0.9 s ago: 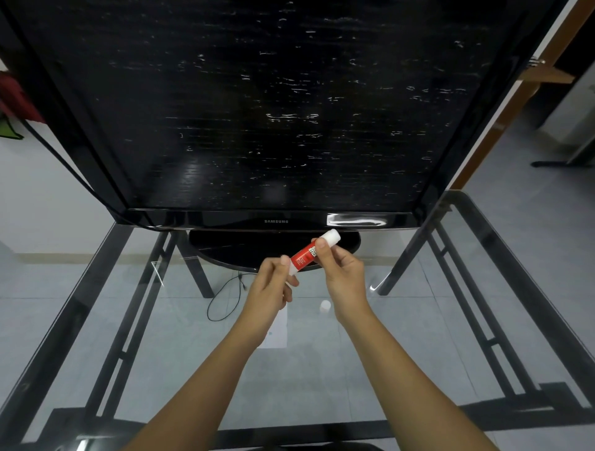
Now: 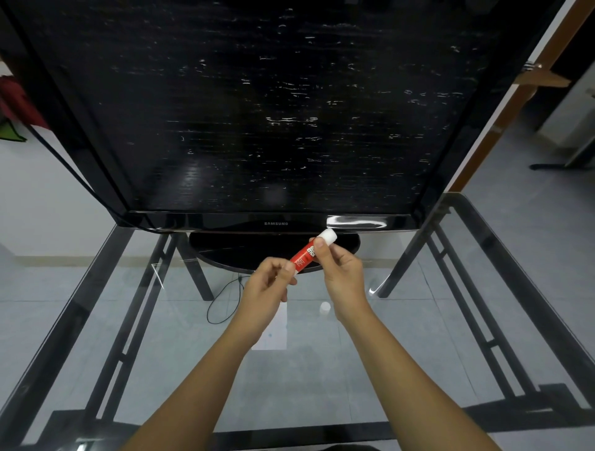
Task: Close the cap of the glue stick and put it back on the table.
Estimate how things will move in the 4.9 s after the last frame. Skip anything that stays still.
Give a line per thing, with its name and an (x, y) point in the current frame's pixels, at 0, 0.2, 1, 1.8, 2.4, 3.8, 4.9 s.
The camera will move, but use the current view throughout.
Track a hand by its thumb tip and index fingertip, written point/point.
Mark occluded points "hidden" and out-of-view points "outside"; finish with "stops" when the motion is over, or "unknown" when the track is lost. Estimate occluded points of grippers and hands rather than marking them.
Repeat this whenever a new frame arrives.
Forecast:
red and white glue stick: (308, 254) (308, 256) (308, 253) (313, 251) (272, 247) (309, 265) (304, 262)
white glue stick cap: (325, 308) (325, 308) (325, 308) (325, 308) hidden (340, 248) (324, 252)
left hand: (288, 261)/(297, 266) (283, 253)/(295, 284) (290, 255)/(298, 273) (296, 253)/(306, 270) (255, 255)/(265, 258) (289, 266)/(297, 267) (287, 262)/(296, 255)
right hand: (315, 241)/(304, 249) (312, 244)/(302, 249) (315, 241)/(304, 247) (319, 242)/(309, 250) (323, 301)/(319, 284) (337, 255)/(343, 232) (319, 263)/(328, 234)

